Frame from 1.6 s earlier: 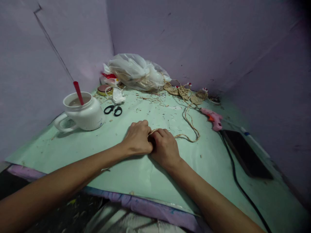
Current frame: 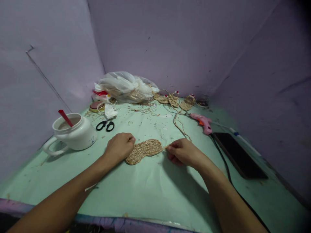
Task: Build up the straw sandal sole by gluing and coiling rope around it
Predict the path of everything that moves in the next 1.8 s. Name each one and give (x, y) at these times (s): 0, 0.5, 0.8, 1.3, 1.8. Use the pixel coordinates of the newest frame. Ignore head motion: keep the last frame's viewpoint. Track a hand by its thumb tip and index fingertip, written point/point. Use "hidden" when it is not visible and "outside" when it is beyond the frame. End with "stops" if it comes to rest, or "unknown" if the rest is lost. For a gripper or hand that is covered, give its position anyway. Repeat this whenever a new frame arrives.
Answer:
woven straw sandal sole: (144, 150) (144, 150) (145, 147) (155, 144) (164, 132)
straw rope: (184, 133) (178, 128) (177, 127) (172, 124) hidden
left hand: (133, 139)/(134, 144) (142, 151)/(140, 150) (142, 148)/(140, 147) (149, 146)/(150, 147) (135, 138)/(132, 133)
right hand: (168, 150)/(168, 157) (170, 139)/(170, 141) (172, 127)/(175, 146) (167, 135)/(167, 131) (177, 128)/(178, 128)

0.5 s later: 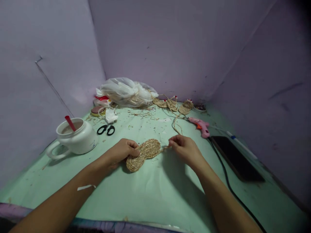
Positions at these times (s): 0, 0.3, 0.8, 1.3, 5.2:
woven straw sandal sole: (143, 153) (145, 151) (155, 148) (163, 136) (159, 150)
straw rope: (177, 132) (176, 131) (171, 128) hidden (185, 131)
left hand: (142, 155)/(140, 154) (142, 152)/(140, 151) (148, 150)/(149, 151) (135, 142)/(132, 137) (140, 145)/(136, 153)
right hand: (169, 143)/(169, 145) (170, 132)/(174, 150) (166, 139)/(166, 135) (175, 132)/(176, 132) (137, 178)/(144, 180)

